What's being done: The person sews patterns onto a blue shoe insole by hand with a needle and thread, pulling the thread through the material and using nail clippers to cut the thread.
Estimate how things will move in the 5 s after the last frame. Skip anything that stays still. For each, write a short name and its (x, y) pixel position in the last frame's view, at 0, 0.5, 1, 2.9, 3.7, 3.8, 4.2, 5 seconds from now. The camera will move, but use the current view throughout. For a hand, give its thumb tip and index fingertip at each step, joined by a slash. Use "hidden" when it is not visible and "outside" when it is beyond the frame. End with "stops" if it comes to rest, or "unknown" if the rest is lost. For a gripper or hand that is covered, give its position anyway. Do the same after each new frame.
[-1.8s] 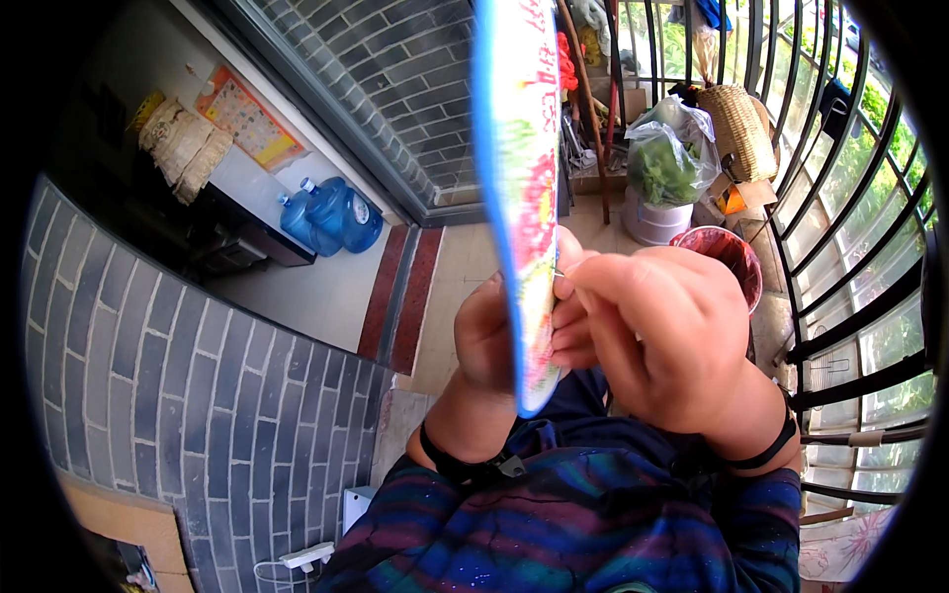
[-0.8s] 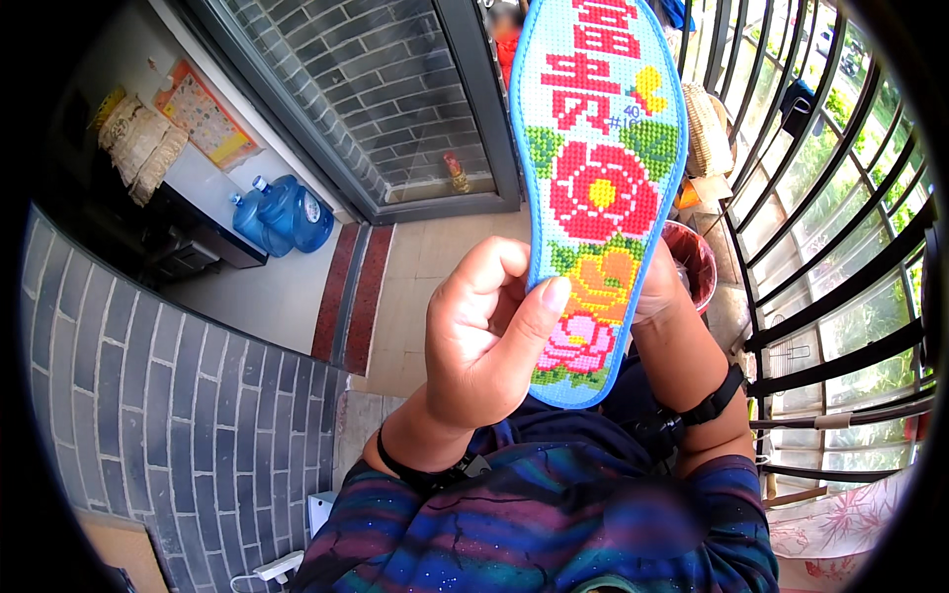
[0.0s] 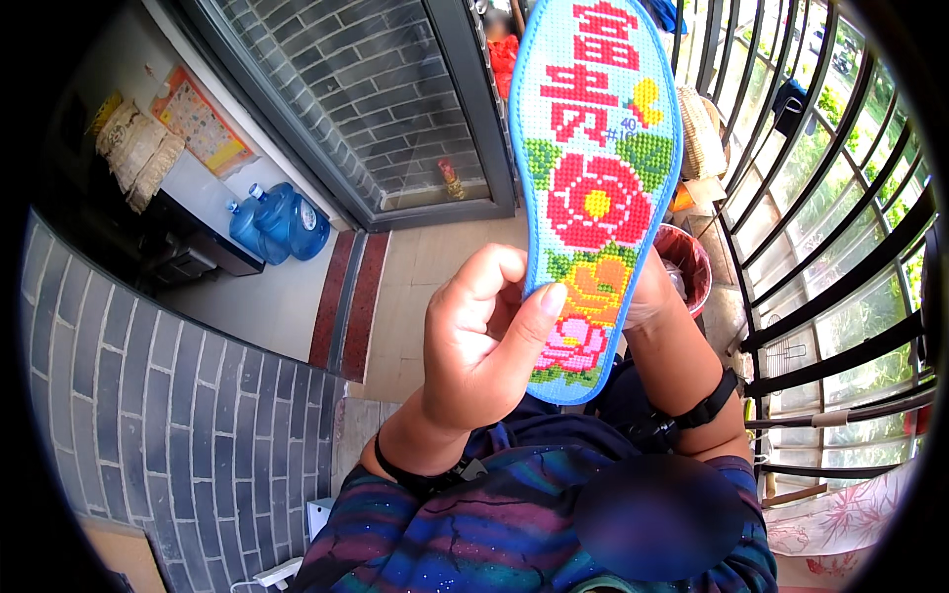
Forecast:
blue embroidered shoe insole: (595, 202) (576, 197) (536, 182) (517, 183) (547, 188) (542, 190) (564, 298) (583, 282)
sewing needle with green thread: hidden hidden hidden (518, 277) (529, 268) (531, 254) hidden hidden
left hand: (557, 291)/(553, 286) (539, 274)/(533, 275) (511, 252)/(517, 248) (495, 280)/(479, 256) (517, 282)/(495, 271) (519, 281)/(504, 270) (506, 291)/(512, 312) (495, 263)/(483, 244)
right hand: (590, 261)/(556, 231) (578, 250)/(553, 208) (549, 226)/(536, 200) (546, 296)/(535, 251) (558, 294)/(544, 268) (550, 288)/(538, 254) (554, 324)/(534, 284) (563, 290)/(555, 246)

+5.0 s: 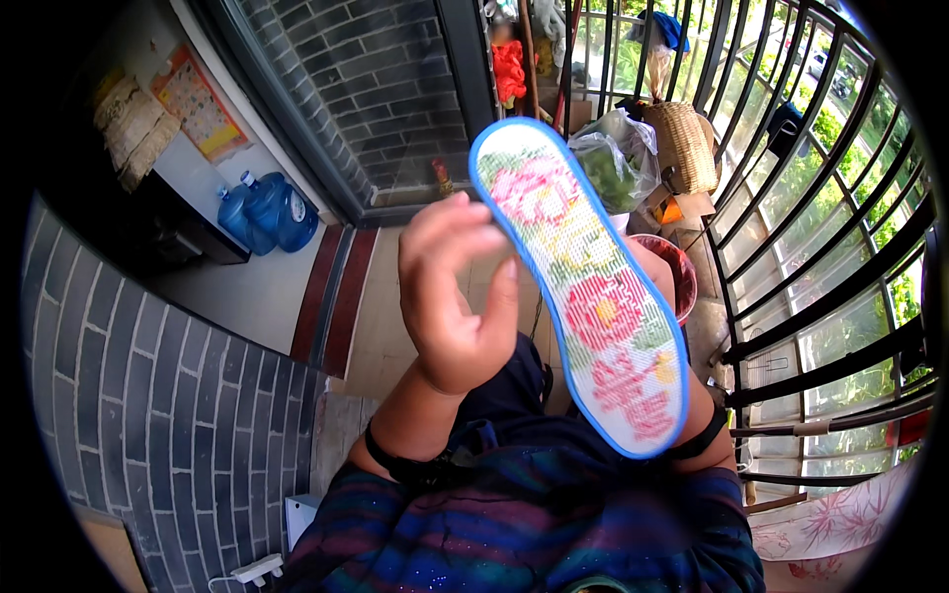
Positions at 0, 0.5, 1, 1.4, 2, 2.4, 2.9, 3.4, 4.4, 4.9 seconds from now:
blue embroidered shoe insole: (587, 282) (535, 252) (483, 250) (334, 278) (542, 288) (550, 288) (550, 293) (556, 301) (557, 305) (556, 312)
sewing needle with green thread: hidden (587, 222) (640, 232) (819, 193) (561, 287) (559, 280) (561, 286) (568, 295) stops
left hand: (505, 258)/(498, 238) (517, 259)/(523, 248) (474, 247)/(471, 246) (326, 266)/(324, 267) (511, 282)/(515, 264) (521, 287)/(528, 267) (522, 291)/(532, 271) (532, 297)/(545, 280) (535, 301)/(539, 291) (535, 303)/(542, 294)
right hand: (569, 288)/(562, 246) (588, 237)/(592, 219) (650, 232)/(641, 252) (822, 193)/(815, 188) (587, 300)/(587, 281) (582, 309)/(583, 282) (584, 303)/(580, 290) (592, 308)/(589, 298) (592, 330)/(581, 291) (582, 312)/(583, 299)

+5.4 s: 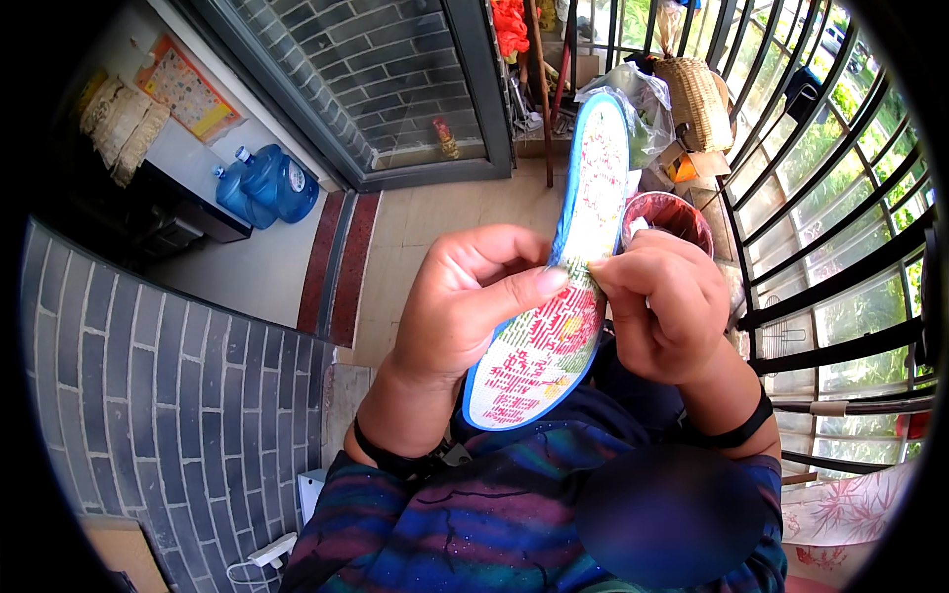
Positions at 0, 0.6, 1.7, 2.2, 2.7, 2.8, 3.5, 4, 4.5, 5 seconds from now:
blue embroidered shoe insole: (575, 282) (568, 257) (557, 289) (436, 240) (439, 251) (466, 273) (510, 322) stops
sewing needle with green thread: (584, 265) (589, 254) hidden hidden (860, 273) (778, 276) (661, 375) (678, 357) (684, 317) (660, 292)
left hand: (555, 272)/(567, 264) (538, 255)/(542, 244) (565, 242)/(552, 236) (431, 228)/(427, 226) (421, 249)/(427, 246) (445, 267)/(451, 266) (488, 314)/(481, 304) (370, 369)/(367, 370) (411, 429)/(406, 414) (387, 412)/(383, 413)
right hand: (603, 286)/(604, 269) (605, 264)/(617, 248) (553, 251)/(559, 226) unknown

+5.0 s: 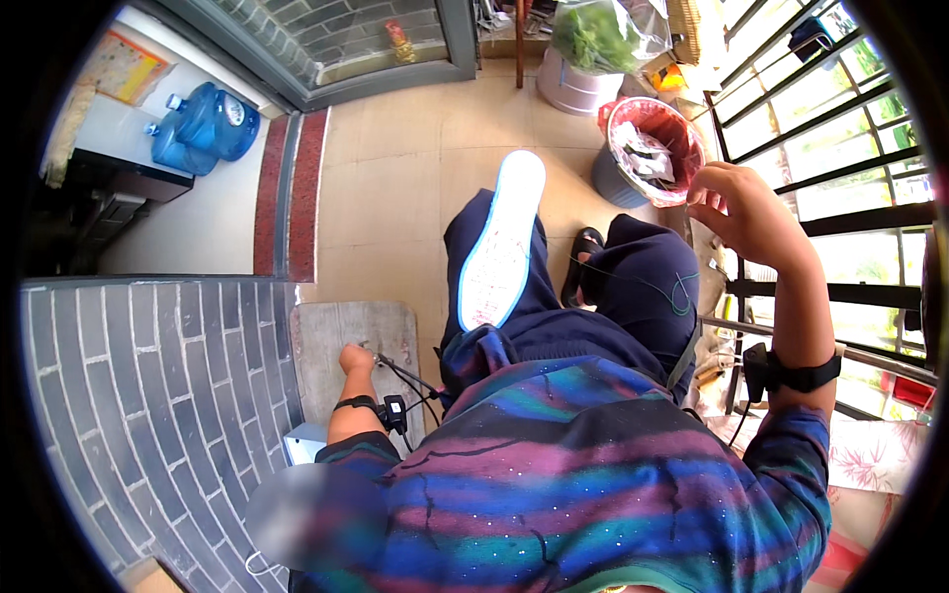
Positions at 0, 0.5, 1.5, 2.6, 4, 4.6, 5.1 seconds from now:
sewing needle with green thread: (687, 208) (561, 159) hidden hidden hidden hidden hidden
metal nail clippers on a keyring: (366, 350) (291, 241) (609, 99) (553, 195) (539, 244) (527, 253) (528, 261)
left hand: (361, 350)/(357, 351) (306, 230)/(296, 236) (570, 123)/(550, 54) (516, 214)/(479, 230) (504, 260)/(497, 253) (512, 265)/(504, 254) (513, 268)/(505, 259)
right hand: (697, 208)/(700, 201) (577, 163)/(570, 149) (613, 96)/(600, 106) (540, 185)/(570, 209) (534, 247)/(557, 263) (533, 256)/(551, 274) (533, 262)/(543, 280)

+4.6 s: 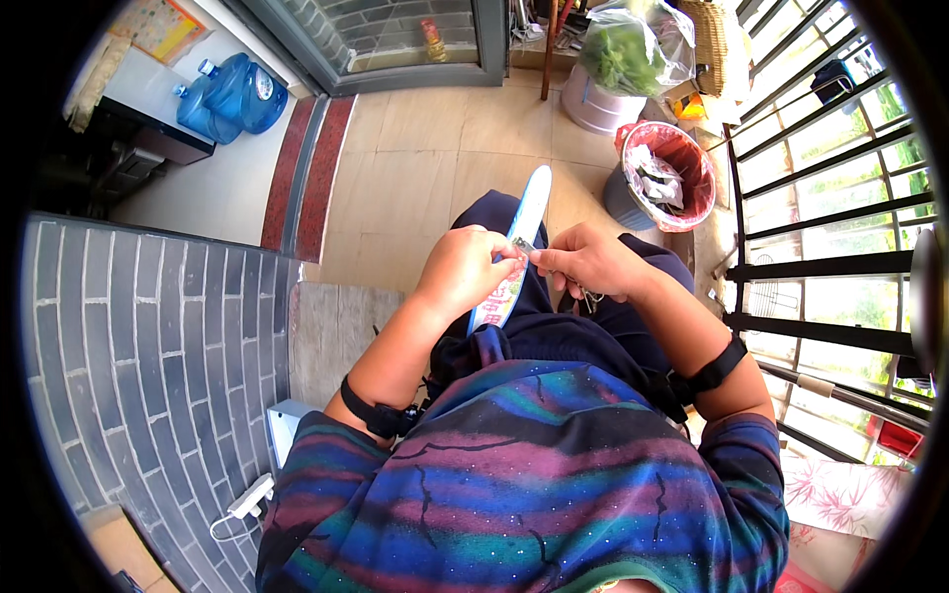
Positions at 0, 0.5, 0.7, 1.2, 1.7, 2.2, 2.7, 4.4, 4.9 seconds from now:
blue embroidered shoe insole: (516, 252) (515, 253) (512, 252) (504, 249) (506, 248) (506, 248) (506, 248) (499, 211) (397, 94)
sewing needle with green thread: hidden hidden hidden hidden hidden hidden (624, 204) (669, 309) (794, 257)
metal nail clippers on a keyring: (528, 249) (529, 257) (529, 256) (542, 232) (553, 203) (476, 200) (313, 291) hidden (400, 364)
right hand: (536, 258)/(550, 278) (535, 264)/(542, 283) (536, 265)/(540, 281) (545, 248)/(555, 262) (548, 225)/(563, 223) (550, 216)/(552, 182) (628, 195)/(624, 188) (677, 315)/(681, 316) (811, 245)/(806, 245)

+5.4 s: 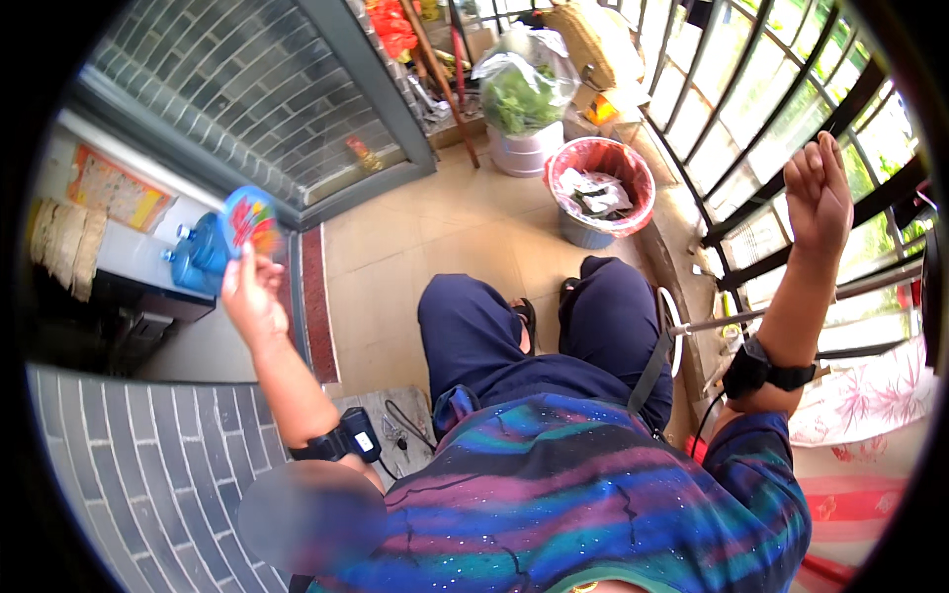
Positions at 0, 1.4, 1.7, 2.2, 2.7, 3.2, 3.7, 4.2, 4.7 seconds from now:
blue embroidered shoe insole: (249, 225) (481, 218) (475, 221) (481, 228) (481, 233) stops
left hand: (252, 242)/(257, 240) (459, 246)/(466, 216) (455, 253)/(462, 223) (418, 236)/(430, 222) (416, 244)/(428, 231) (429, 252)/(437, 239) (429, 252)/(438, 240) (431, 252)/(439, 238) (437, 255)/(431, 240)
right hand: (825, 144)/(819, 137) (514, 245)/(508, 247) (512, 245)/(504, 249) (517, 251)/(515, 258) (518, 258)/(519, 262) (517, 260)/(522, 265) (519, 264)/(519, 267) stops

